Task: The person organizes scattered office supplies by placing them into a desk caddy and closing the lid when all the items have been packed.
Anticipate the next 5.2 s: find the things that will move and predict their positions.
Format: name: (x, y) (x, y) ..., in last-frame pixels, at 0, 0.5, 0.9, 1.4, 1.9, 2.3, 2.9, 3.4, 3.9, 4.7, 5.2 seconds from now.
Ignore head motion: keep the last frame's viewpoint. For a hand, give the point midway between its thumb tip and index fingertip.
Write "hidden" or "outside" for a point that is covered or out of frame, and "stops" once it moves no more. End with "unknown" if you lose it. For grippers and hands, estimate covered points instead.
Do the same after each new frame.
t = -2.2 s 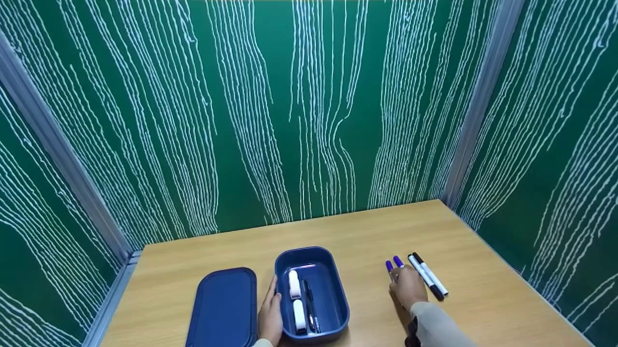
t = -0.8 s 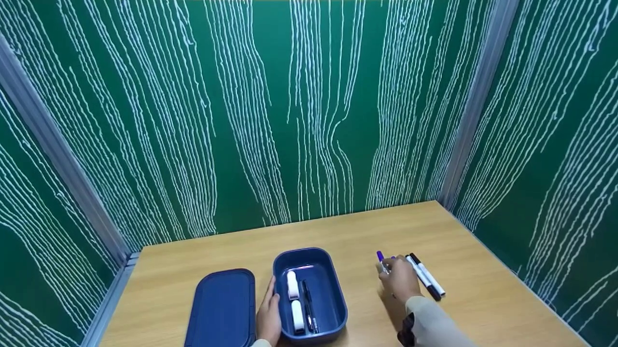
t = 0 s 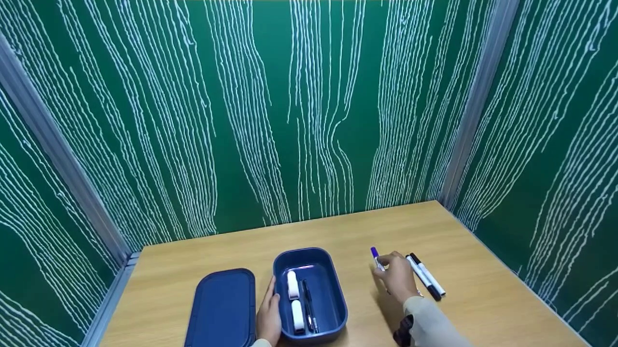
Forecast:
white marker with blue cap: (381, 270) (378, 271) (374, 267) (368, 266) (361, 266) (356, 268) (350, 270) (344, 273) (338, 275) (328, 279) (321, 283)
right hand: (388, 262) (384, 262) (381, 259) (375, 258) (368, 259) (363, 261) (356, 263) (351, 265) (347, 267) (337, 272) (330, 276)

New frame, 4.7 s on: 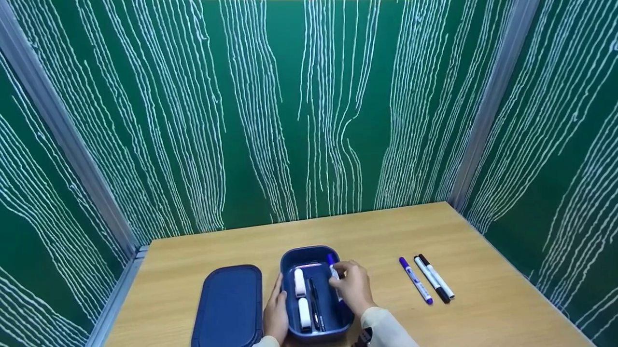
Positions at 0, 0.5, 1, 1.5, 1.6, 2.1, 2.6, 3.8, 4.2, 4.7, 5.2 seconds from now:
white marker with blue cap: (336, 279) (328, 282) (326, 285) (322, 287) (321, 287) (321, 292) (320, 295) (321, 296) (324, 299) stops
right hand: (345, 272) (338, 275) (334, 280) (332, 284) (331, 284) (331, 289) (331, 293) (329, 290) (328, 280) (356, 264) (406, 257)

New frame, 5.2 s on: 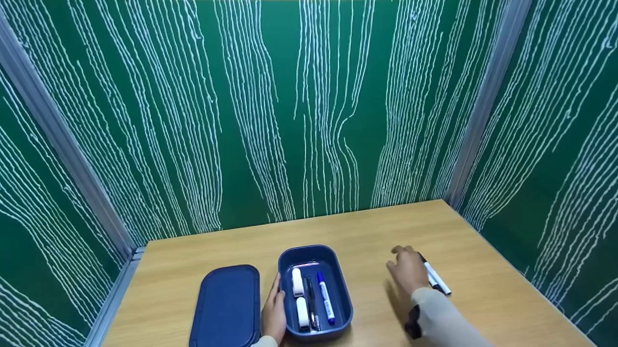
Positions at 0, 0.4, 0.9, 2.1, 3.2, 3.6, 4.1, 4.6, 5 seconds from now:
white marker with blue cap: (412, 278) (412, 278) (412, 276) (411, 277) (411, 277) (409, 273) (406, 271) (402, 268) (401, 268)
right hand: (403, 255) (420, 265) (421, 274) (421, 274) (419, 274) (416, 269) (411, 266) (408, 263) (407, 263)

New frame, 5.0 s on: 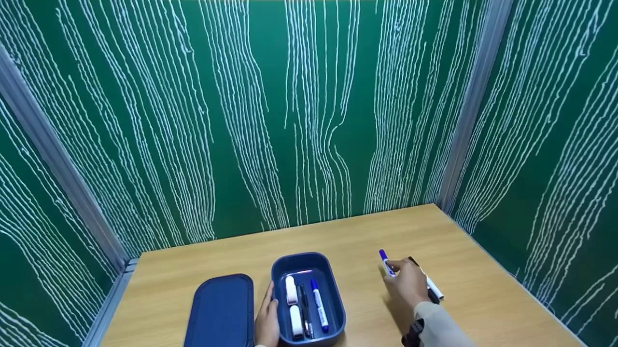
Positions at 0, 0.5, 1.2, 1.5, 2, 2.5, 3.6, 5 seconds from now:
white marker with blue cap: (392, 273) (390, 272) (384, 267) (382, 266) (378, 267) (371, 268) (355, 271) (337, 279)
right hand: (399, 268) (397, 266) (392, 260) (390, 261) (388, 261) (380, 262) (364, 266) (347, 274)

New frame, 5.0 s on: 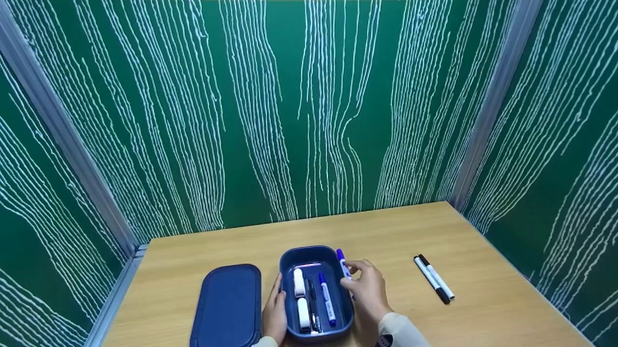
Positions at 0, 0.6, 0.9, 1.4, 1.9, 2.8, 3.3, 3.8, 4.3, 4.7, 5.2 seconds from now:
white marker with blue cap: (347, 274) (338, 279) (334, 281) (326, 285) (323, 288) (320, 294) stops
right hand: (357, 269) (347, 276) (343, 277) (335, 281) (331, 286) (330, 294) (329, 294) (329, 295) (329, 296) (328, 294) (325, 283)

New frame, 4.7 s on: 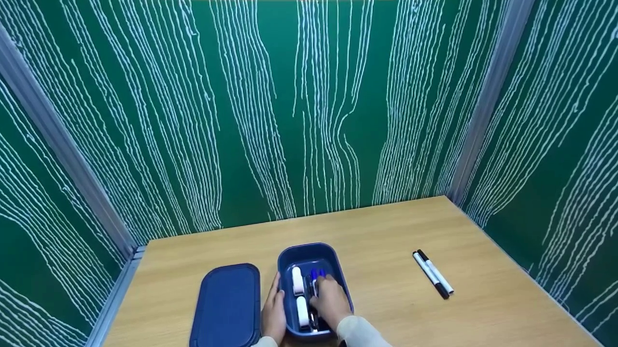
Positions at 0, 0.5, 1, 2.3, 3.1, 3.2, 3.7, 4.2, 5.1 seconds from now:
right hand: (327, 292) (323, 281) (345, 260) (437, 266) (438, 269) (438, 270) (438, 270) (433, 268) (430, 269)

